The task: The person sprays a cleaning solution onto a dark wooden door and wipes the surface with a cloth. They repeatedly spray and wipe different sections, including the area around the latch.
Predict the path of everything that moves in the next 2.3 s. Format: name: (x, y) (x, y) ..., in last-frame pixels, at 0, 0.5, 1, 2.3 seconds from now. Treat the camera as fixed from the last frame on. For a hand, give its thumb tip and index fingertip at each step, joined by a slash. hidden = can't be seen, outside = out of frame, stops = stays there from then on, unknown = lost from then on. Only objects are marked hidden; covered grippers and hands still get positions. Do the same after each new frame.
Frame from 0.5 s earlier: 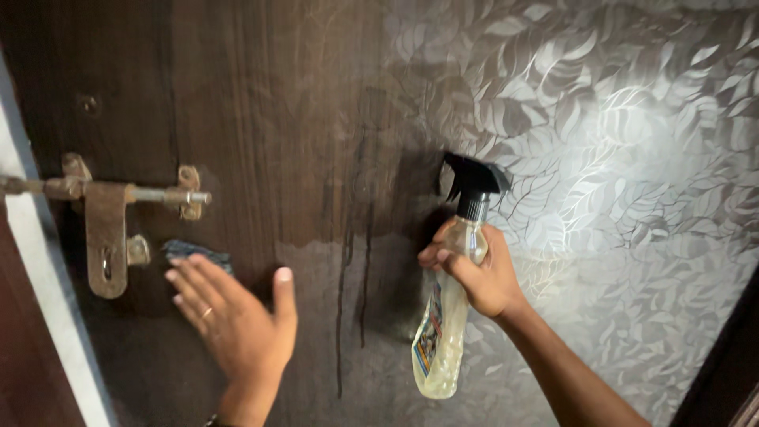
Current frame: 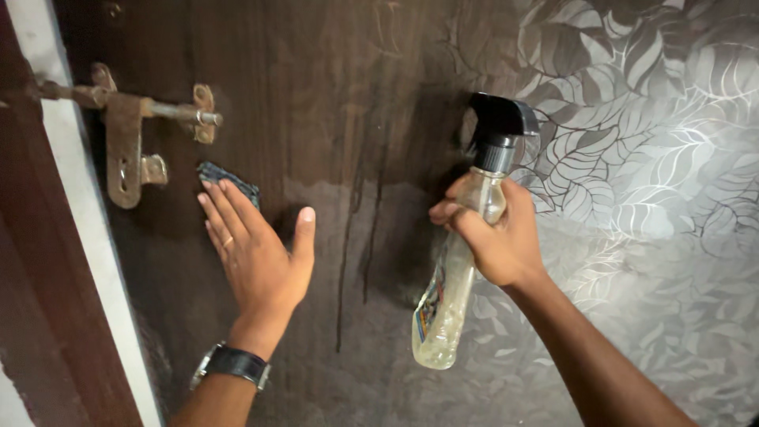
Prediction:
clear spray bottle with black trigger: (460, 243) (440, 283) outside outside
dark blue-gray cloth: (229, 189) (230, 192) (226, 207) (244, 215)
left hand: (309, 213)/(221, 182) (305, 237)/(225, 186) (291, 261)/(225, 199) (301, 283)/(241, 210)
right hand: (456, 211)/(454, 199) (443, 242)/(436, 224) outside/(403, 411) outside

